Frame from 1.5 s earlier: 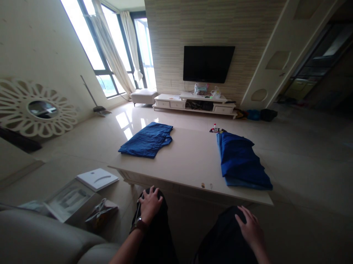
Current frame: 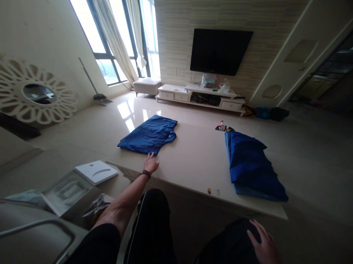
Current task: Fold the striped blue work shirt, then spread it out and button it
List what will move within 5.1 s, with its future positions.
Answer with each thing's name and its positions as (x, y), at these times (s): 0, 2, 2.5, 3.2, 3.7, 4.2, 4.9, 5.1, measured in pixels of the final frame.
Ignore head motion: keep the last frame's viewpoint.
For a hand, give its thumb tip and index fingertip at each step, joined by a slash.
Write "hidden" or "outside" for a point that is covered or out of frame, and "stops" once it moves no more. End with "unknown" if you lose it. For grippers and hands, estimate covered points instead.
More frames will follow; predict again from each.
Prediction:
blue work shirt with yellow stripe: (150, 136) outside outside (218, 80) (218, 83) (199, 170) (195, 164) (196, 162)
left hand: (158, 163)/(156, 162) (223, 211)/(260, 218) (200, 218)/(206, 220) outside (149, 67)/(150, 67) (169, 199)/(174, 196) (161, 141)/(161, 142) (164, 134)/(166, 136)

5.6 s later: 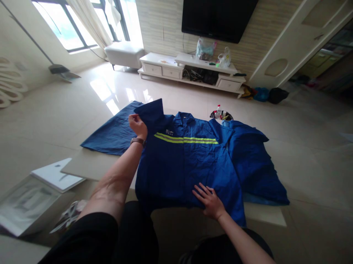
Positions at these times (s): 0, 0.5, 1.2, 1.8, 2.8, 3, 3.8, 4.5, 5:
left hand: (139, 119)/(137, 119) (158, 176)/(158, 165) (161, 166)/(163, 157) (155, 257)/(161, 253) outside outside (175, 243)/(177, 234) (194, 185)/(190, 192) (191, 217)/(184, 221)
right hand: (203, 208)/(191, 192) (202, 206)/(192, 191) (194, 197)/(191, 182) (194, 197)/(192, 187) (188, 200)/(185, 197) (189, 201)/(186, 198) (192, 200)/(192, 203) (194, 186)/(194, 191) (190, 220)/(189, 215)

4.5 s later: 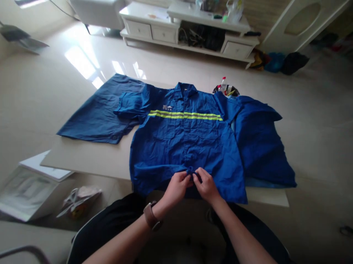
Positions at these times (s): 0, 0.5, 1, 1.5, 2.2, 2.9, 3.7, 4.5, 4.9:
blue work shirt with yellow stripe: (186, 139) (184, 146) stops
left hand: (196, 175)/(191, 181) (193, 212)/(185, 213) (187, 184)/(180, 193) (187, 190)/(180, 200) (185, 188)/(181, 198) (185, 190)/(182, 200) (170, 210)/(166, 221) (178, 187)/(179, 185) (180, 189)/(183, 188)
right hand: (195, 175)/(196, 179) (192, 214)/(190, 208) (190, 187)/(186, 189) (191, 189)/(191, 190) (188, 195)/(190, 193) (188, 199)/(188, 200) (198, 196)/(198, 198) (201, 197)/(199, 198) (182, 195)/(191, 191)

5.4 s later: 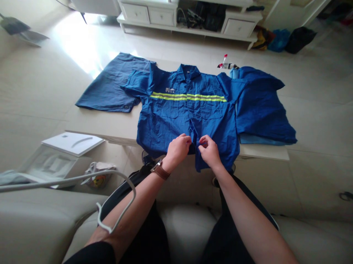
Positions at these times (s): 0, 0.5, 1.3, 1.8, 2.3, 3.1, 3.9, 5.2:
left hand: (189, 143)/(191, 144) (190, 142)/(191, 143) (192, 144)/(193, 143) (189, 143)/(194, 141) (189, 144)/(194, 144) (189, 141)/(192, 139) (188, 142)/(194, 142) (183, 135)/(184, 136)
right hand: (200, 146)/(199, 144) (195, 144)/(194, 145) (198, 143)/(198, 146) (197, 143)/(196, 146) (197, 142)/(196, 145) (195, 142)/(195, 144) (201, 138)/(201, 140) (208, 140)/(209, 149)

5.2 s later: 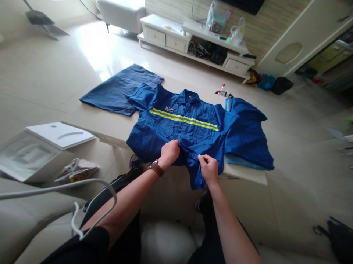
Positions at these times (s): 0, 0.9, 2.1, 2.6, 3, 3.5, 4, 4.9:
left hand: (177, 146)/(178, 147) (177, 150)/(178, 152) (181, 151)/(182, 150) (181, 151)/(182, 153) (182, 150)/(186, 148) (183, 152)/(187, 151) stops
right hand: (198, 155)/(198, 163) (181, 157)/(181, 154) (187, 153)/(186, 153) (186, 153)/(184, 151) (190, 152)/(187, 152) (190, 152)/(188, 153) (190, 152)/(189, 154) (187, 153)/(188, 153)

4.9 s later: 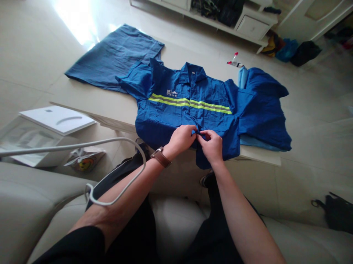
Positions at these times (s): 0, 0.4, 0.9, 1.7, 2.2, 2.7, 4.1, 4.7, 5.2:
left hand: (194, 134)/(197, 131) (194, 134)/(197, 132) (193, 134)/(197, 132) (193, 135)/(198, 132) (192, 135)/(197, 133) (192, 137)/(197, 135) (188, 130)/(185, 126) (194, 126)/(194, 128) (194, 129)/(194, 133)
right hand: (198, 134)/(199, 134) (198, 134)/(197, 134) (200, 135)/(196, 135) (199, 135)/(197, 135) (199, 135)/(196, 135) (201, 135)/(199, 135) (214, 135)/(208, 134) (204, 130)/(206, 128) (203, 127)/(204, 128)

